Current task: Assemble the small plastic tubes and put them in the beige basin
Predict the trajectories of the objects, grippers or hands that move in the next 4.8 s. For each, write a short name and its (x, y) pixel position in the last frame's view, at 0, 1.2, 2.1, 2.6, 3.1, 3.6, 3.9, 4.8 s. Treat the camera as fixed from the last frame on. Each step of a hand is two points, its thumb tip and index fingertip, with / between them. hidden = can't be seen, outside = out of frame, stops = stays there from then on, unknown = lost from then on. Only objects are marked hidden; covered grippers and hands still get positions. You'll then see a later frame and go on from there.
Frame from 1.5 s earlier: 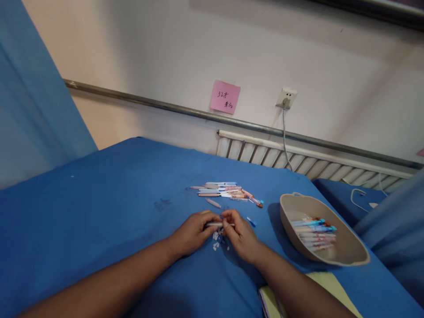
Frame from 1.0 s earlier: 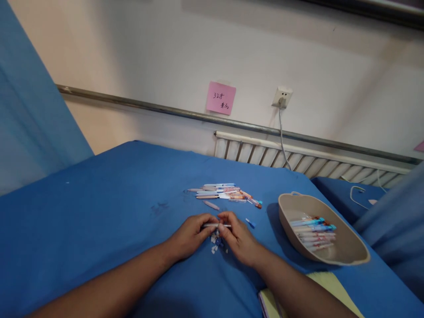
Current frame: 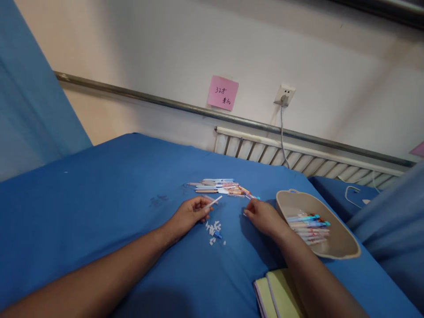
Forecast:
white pen tube with grey grip: (211, 204) (198, 193) (208, 201) (209, 204) (211, 207) (210, 213) (209, 213) (212, 209)
translucent pen barrel: hidden hidden (232, 204) (232, 203) (230, 204) (227, 211) stops
left hand: (213, 208)/(213, 206) (198, 195)/(200, 192) (209, 204)/(210, 203) (211, 206)/(214, 205) (211, 210)/(215, 209) (212, 216)/(214, 212) (213, 216)/(214, 212) (212, 211)/(209, 204)
right hand: (246, 210)/(248, 212) (243, 203)/(240, 200) (240, 207)/(238, 205) (241, 199)/(236, 200) (238, 202)/(233, 202) (230, 213)/(225, 211) (229, 214)/(224, 213) (231, 211)/(226, 210)

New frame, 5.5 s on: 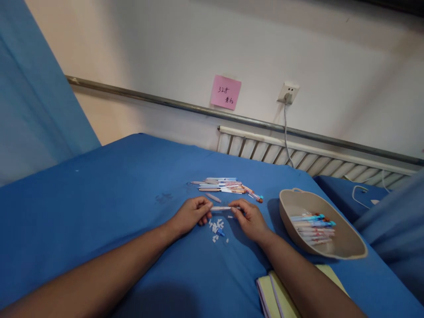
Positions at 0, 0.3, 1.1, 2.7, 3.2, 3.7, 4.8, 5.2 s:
white pen tube with grey grip: (217, 208) (216, 207) (218, 208) (302, 215) hidden hidden hidden hidden
translucent pen barrel: (231, 208) (230, 207) (235, 207) (317, 213) hidden hidden hidden hidden
left hand: (214, 204)/(213, 209) (213, 200)/(213, 203) (216, 213)/(214, 209) (303, 212)/(301, 210) (301, 212)/(302, 210) (259, 184)/(258, 182) (211, 203)/(215, 201) (212, 205)/(214, 201)

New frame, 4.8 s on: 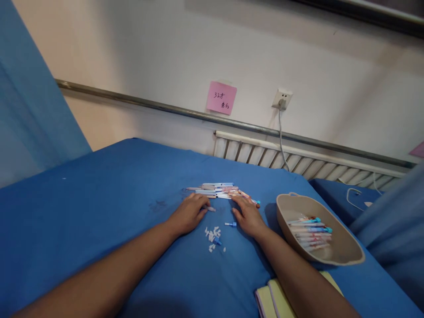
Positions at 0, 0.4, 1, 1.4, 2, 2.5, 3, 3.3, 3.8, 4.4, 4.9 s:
thin white pen refill: (224, 197) (227, 203) (225, 211) (228, 208) (229, 204) (225, 206) (219, 213) (219, 214) (224, 207) (214, 197) (214, 195)
translucent grey pen grip: hidden hidden (205, 194) (205, 196) (205, 204) (206, 205) (208, 211) (210, 212) (215, 213) (210, 205) (210, 205)
left hand: (208, 210)/(212, 208) (209, 212)/(212, 208) (204, 198)/(203, 200) (205, 198)/(204, 199) (207, 205)/(210, 204) (209, 207)/(211, 205) (215, 215)/(216, 207) (215, 216)/(218, 208) (218, 218)/(219, 217) (215, 208)/(214, 205) (214, 206)/(214, 205)
right hand: (235, 210)/(231, 198) (234, 211)/(231, 204) (237, 215)/(234, 215) (237, 208)/(234, 209) (238, 202)/(237, 205) (236, 205)/(235, 208) (228, 214)/(228, 222) (227, 214)/(227, 224) (246, 197)/(238, 201) (245, 203)/(240, 197) (246, 201)/(243, 195)

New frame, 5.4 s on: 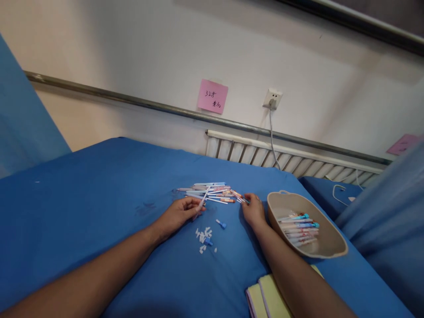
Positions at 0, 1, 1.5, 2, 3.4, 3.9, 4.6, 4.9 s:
thin white pen refill: (205, 196) (208, 203) (209, 210) hidden hidden hidden hidden hidden
translucent grey pen grip: (200, 206) (198, 207) (198, 212) (201, 214) (200, 211) (205, 210) (281, 202) hidden
pink patterned pen barrel: (241, 198) (232, 201) (219, 210) (216, 213) (218, 211) (221, 210) (264, 197) (287, 216)
left hand: (204, 208)/(205, 206) (202, 209)/(207, 206) (204, 214)/(209, 212) (206, 215)/(209, 217) (205, 215)/(203, 208) (204, 208)/(204, 208) (207, 216)/(209, 209) (209, 217)/(210, 211)
right hand: (245, 202)/(244, 196) (238, 198)/(233, 201) (227, 206)/(224, 209) (225, 210)/(219, 211) (223, 211)/(221, 212) (223, 211)/(220, 210) (277, 205)/(271, 203) (300, 220)/(292, 218)

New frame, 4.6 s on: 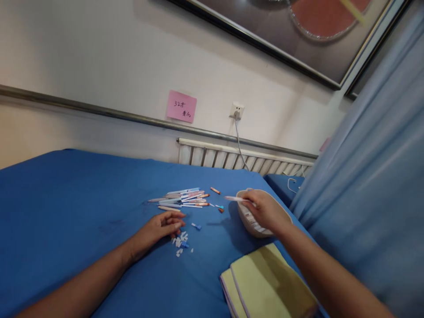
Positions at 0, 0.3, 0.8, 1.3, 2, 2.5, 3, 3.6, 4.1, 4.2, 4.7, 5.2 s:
pink patterned pen barrel: (233, 199) (254, 212) hidden hidden hidden hidden hidden hidden hidden hidden hidden hidden
short orange tube: (215, 191) (215, 191) (215, 191) (208, 194) (191, 223) stops
bunch of plastic pen tubes: (185, 198) (185, 198) (185, 198) (185, 198) (185, 198) (185, 198) (182, 202) (180, 216) (186, 213) stops
small teal pen plunger: (220, 207) (220, 207) (220, 207) (215, 208) (210, 209) (209, 216) hidden hidden hidden hidden hidden hidden
left hand: (183, 224)/(185, 218) (185, 225)/(186, 219) (181, 225)/(182, 220) (165, 214)/(168, 213) (165, 213)/(168, 212) (161, 208)/(166, 204) (175, 202)/(179, 196) (173, 214)/(178, 206) (171, 220)/(177, 211) (171, 222)/(177, 212) (164, 227)/(168, 226) (167, 232)/(171, 229)
right hand: (243, 204)/(238, 203) (263, 213)/(257, 213) (228, 200)/(222, 197) (215, 195)/(214, 194) (216, 207)/(214, 204) (214, 205)/(211, 204) (189, 199)/(186, 195) (187, 211)/(184, 208) (202, 211)/(199, 210) (205, 212)/(202, 211) (207, 213)/(203, 215) (203, 219)/(199, 223)

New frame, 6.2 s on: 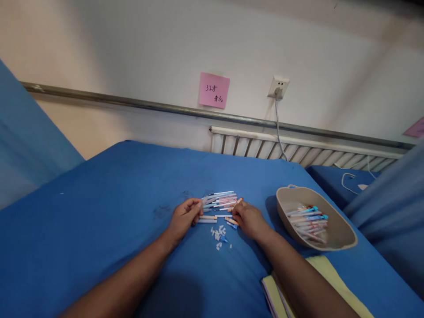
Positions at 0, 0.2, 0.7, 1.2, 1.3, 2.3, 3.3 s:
thin white pen refill: (225, 216) (224, 215) (225, 210) (228, 206) (228, 206) (226, 209) (229, 202)
left hand: (203, 203)/(204, 205) (203, 203)/(204, 206) (202, 203)/(206, 204) (203, 204)/(205, 207) (203, 204)/(205, 206) (206, 207)/(202, 205) (210, 227)/(213, 224)

